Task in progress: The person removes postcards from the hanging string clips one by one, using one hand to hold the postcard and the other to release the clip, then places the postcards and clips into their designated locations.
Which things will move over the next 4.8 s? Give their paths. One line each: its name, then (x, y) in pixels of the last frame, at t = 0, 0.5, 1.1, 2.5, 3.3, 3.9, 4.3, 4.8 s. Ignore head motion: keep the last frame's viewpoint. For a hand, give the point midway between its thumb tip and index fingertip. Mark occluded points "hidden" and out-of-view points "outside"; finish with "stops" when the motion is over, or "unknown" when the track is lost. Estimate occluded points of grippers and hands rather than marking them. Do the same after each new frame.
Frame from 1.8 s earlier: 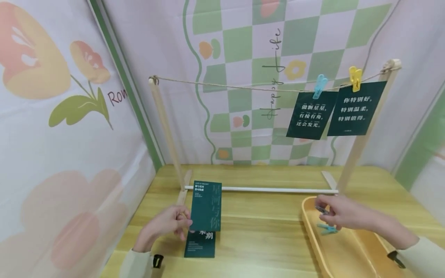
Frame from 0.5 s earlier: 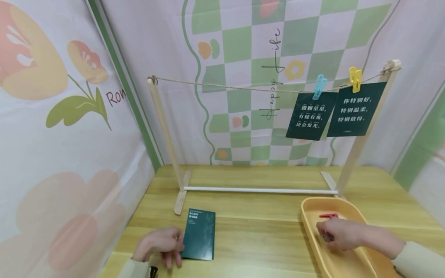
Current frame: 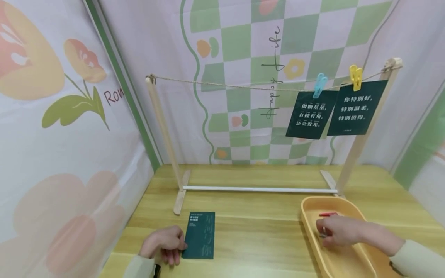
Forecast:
dark green postcard with small text and line art: (200, 235) (191, 231) stops
gray clothespin: (323, 235) (331, 242) stops
left hand: (195, 248) (198, 234) (210, 211) (260, 165) (275, 150) (283, 141) (284, 139) (288, 138)
right hand: (333, 239) (327, 221) (326, 178) (333, 96) (335, 75) (330, 73) (331, 71) (328, 74)

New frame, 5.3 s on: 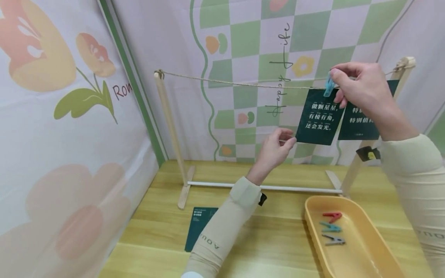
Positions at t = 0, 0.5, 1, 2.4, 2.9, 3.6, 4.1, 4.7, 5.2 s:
dark green postcard reading 做颗星星: (320, 117) (323, 119) (321, 120) (293, 124) (284, 130) (268, 145) (257, 156) (242, 166) (230, 175)
light blue clothespin: (329, 85) (329, 88) (328, 86) (326, 94) (332, 119) (327, 143) (328, 171) (327, 194) (331, 211)
left hand: (304, 136) (308, 140) (306, 141) (287, 150) (279, 158) (263, 169) (251, 177) (235, 188) (223, 196)
right hand: (338, 73) (338, 75) (337, 73) (335, 89) (337, 115) (332, 149) (332, 174) (330, 199) (332, 212)

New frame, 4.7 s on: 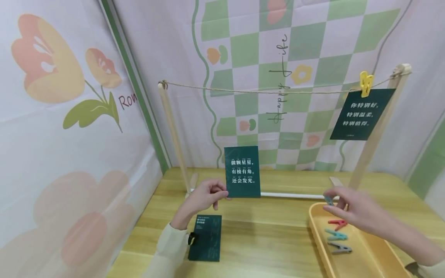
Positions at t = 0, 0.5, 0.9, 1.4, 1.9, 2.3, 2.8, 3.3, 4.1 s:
dark green postcard reading 做颗星星: (243, 171) (232, 181) (225, 192) (215, 211) (207, 224) (207, 233) (207, 235) (204, 234) (204, 234)
light blue clothespin: (329, 200) (333, 217) (333, 229) (340, 247) (341, 252) (342, 253) (346, 256) (351, 261) (351, 261)
left hand: (237, 194) (225, 202) (216, 212) (205, 229) (198, 242) (200, 248) (203, 253) (210, 238) (249, 208)
right hand: (332, 204) (335, 218) (338, 233) (346, 250) (348, 259) (349, 259) (351, 262) (352, 225) (366, 147)

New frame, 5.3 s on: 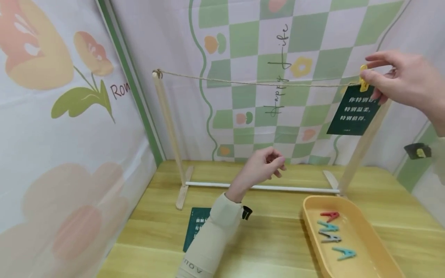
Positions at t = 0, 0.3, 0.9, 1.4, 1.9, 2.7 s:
left hand: (294, 161) (307, 156) (316, 142) (330, 137) (339, 129) unknown

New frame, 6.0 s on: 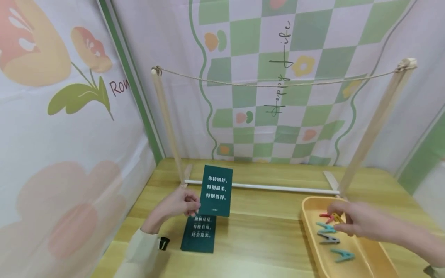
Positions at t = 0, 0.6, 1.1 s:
dark green postcard reading 你特别好: (216, 191) (202, 218) hidden
yellow clothespin: (337, 219) (339, 250) hidden
left hand: (209, 207) (196, 231) unknown
right hand: (338, 224) (344, 257) unknown

